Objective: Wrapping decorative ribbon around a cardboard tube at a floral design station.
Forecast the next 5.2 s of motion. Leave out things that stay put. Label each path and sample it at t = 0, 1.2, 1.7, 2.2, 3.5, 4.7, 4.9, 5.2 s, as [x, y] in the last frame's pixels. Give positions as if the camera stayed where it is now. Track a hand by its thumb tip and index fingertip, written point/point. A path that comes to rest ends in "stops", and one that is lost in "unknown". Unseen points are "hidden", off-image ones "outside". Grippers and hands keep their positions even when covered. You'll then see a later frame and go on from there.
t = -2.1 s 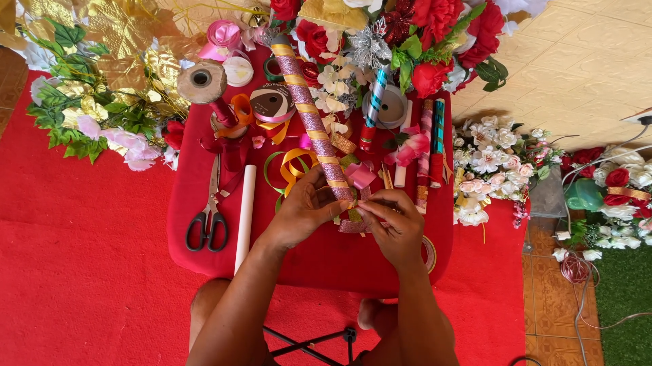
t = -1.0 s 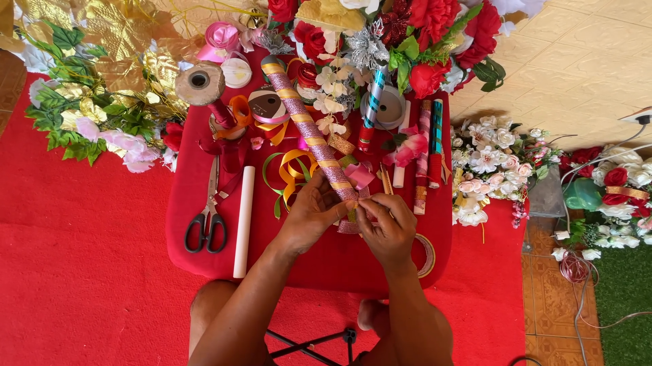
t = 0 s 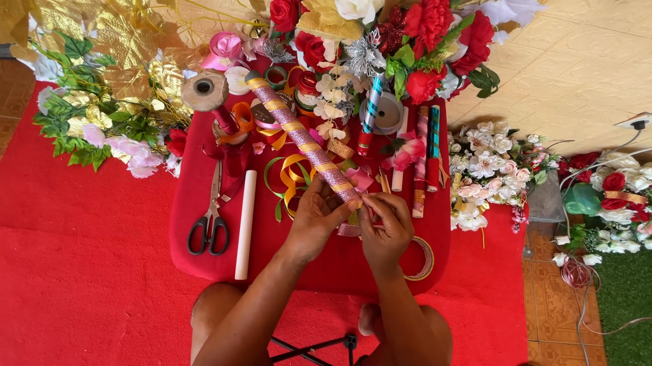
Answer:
pink glitter tube with gold spiral: [304, 140] [376, 178] [420, 219] [485, 204] [321, 209] [281, 227] [274, 231] [259, 243]
plain white tube: [246, 225] [246, 225] [246, 225] [246, 225] [246, 225] [246, 225] [238, 232] [220, 222]
left hand: [358, 205]/[347, 173] [371, 272]/[379, 223] [379, 310]/[384, 239] [307, 206]/[314, 184] [324, 244]/[322, 210] [265, 218]/[240, 201] [256, 224]/[239, 209] [236, 212]/[229, 196]
right hand: [362, 199]/[364, 193] [402, 219]/[400, 190] [413, 211]/[409, 193] [483, 195]/[489, 191] [340, 199]/[350, 175] [275, 227]/[290, 208] [273, 230]/[287, 206] [256, 240]/[271, 213]

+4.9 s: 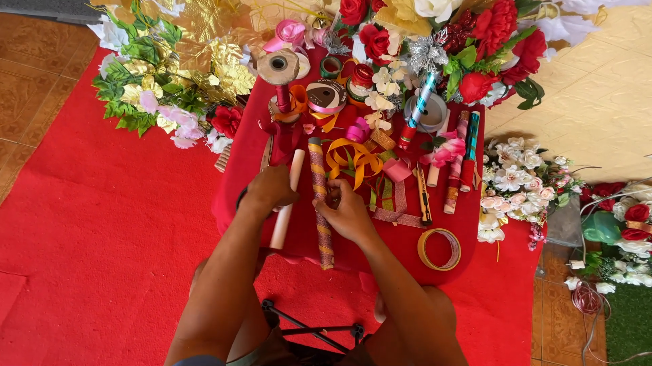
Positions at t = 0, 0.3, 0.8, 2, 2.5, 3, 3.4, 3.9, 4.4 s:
pink glitter tube with gold spiral: [321, 203] [304, 213] [293, 211] [293, 181] [289, 191] stops
plain white tube: [288, 199] [292, 179] [314, 158] [453, 189] [409, 181] [334, 158] [330, 153] [325, 153] [332, 155]
pink satin ribbon piece: [396, 170] [396, 170] [396, 170] [396, 170] [396, 170] [400, 170] [403, 162] [358, 155] [358, 155]
left hand: [297, 198]/[281, 184] [293, 179]/[285, 165] [310, 157]/[308, 142] [290, 181]/[285, 167] [362, 170]/[344, 157] [307, 139]/[319, 141] [313, 139]/[322, 141] [311, 138]/[320, 141] [327, 140]/[333, 145]
right hand: [317, 203]/[329, 185] [299, 211]/[313, 190] [340, 199]/[339, 188] [429, 208]/[445, 195] [377, 209]/[393, 186] [391, 189]/[400, 182] [394, 176]/[404, 150] [401, 163]/[406, 153] [396, 175]/[400, 171]

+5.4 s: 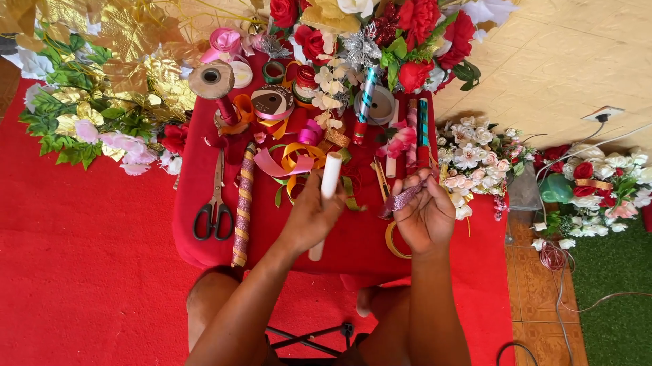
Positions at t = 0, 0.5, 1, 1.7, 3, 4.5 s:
plain white tube: [325, 203] [347, 210] [339, 215] [332, 229] [315, 210] [300, 232]
pink glitter ribbon strip: [403, 198] [401, 207] [385, 214] [366, 214] [341, 229] [341, 229]
left hand: [341, 198]/[338, 183] [367, 221]/[372, 203] [372, 219]/[373, 194] [347, 221]/[345, 197] [324, 184]/[309, 166] [256, 184]/[239, 176]
right hand: [432, 183]/[426, 174] [449, 186]/[444, 172] [426, 186]/[426, 176] [417, 172]/[410, 169] [314, 233]/[315, 217] [331, 201]/[326, 194]

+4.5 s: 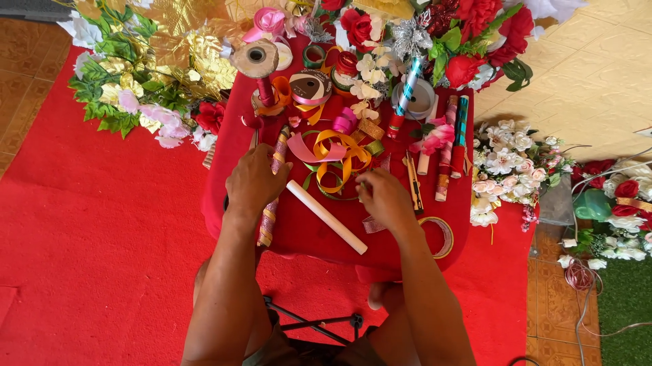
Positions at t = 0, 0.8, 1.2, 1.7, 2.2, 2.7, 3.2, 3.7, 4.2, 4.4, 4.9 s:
pink glitter tube with gold spiral: [273, 187] [272, 182] [271, 179] [277, 171] [276, 188] [324, 149] [330, 151] [335, 146] [340, 139] [336, 137] [327, 133]
green glitter ribbon piece: [375, 147] [379, 138] [383, 170] [397, 174] [398, 177] [379, 182] [383, 190] [389, 187] [399, 183] [389, 180] [375, 190]
left hand: [289, 167]/[272, 157] [298, 155]/[295, 141] [340, 174]/[353, 159] [283, 171]/[266, 160] [287, 180]/[272, 167] [318, 135]/[317, 122] [334, 128]/[321, 129] [337, 123]/[324, 126] [358, 148]/[345, 133] [354, 143]/[341, 132] [347, 141]/[331, 129]
right hand: [360, 191]/[356, 184] [388, 137]/[391, 131] [391, 165]/[396, 163] [407, 172]/[413, 170] [408, 176]/[415, 174] [391, 183]/[396, 181] [379, 192]/[385, 191] [382, 191]/[386, 189] [396, 189]/[396, 185] [395, 192]/[397, 180] [388, 194]/[389, 180]

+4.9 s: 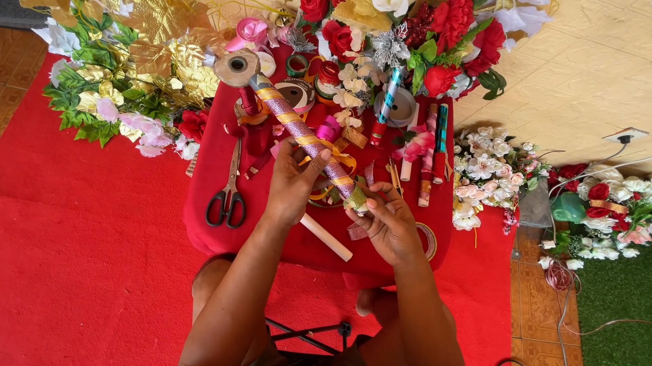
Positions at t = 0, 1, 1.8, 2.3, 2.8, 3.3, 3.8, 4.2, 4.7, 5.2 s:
pink glitter tube with gold spiral: [308, 142] [306, 143] [306, 141] [305, 139] [302, 137] [303, 138] [300, 136] stops

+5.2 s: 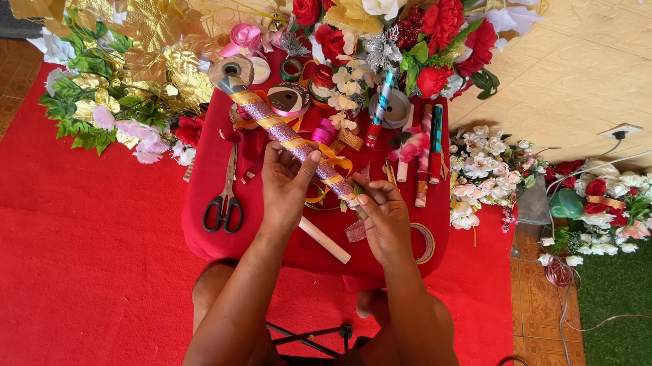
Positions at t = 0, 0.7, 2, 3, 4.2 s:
left hand: [317, 153]/[296, 142] [317, 153]/[296, 142] [311, 150]/[292, 140] [319, 159]/[299, 143] [299, 148]/[289, 142]
right hand: [361, 198]/[372, 187] [359, 199]/[371, 187] [405, 184]/[383, 183] [365, 196]/[364, 194] [365, 205]/[350, 192]

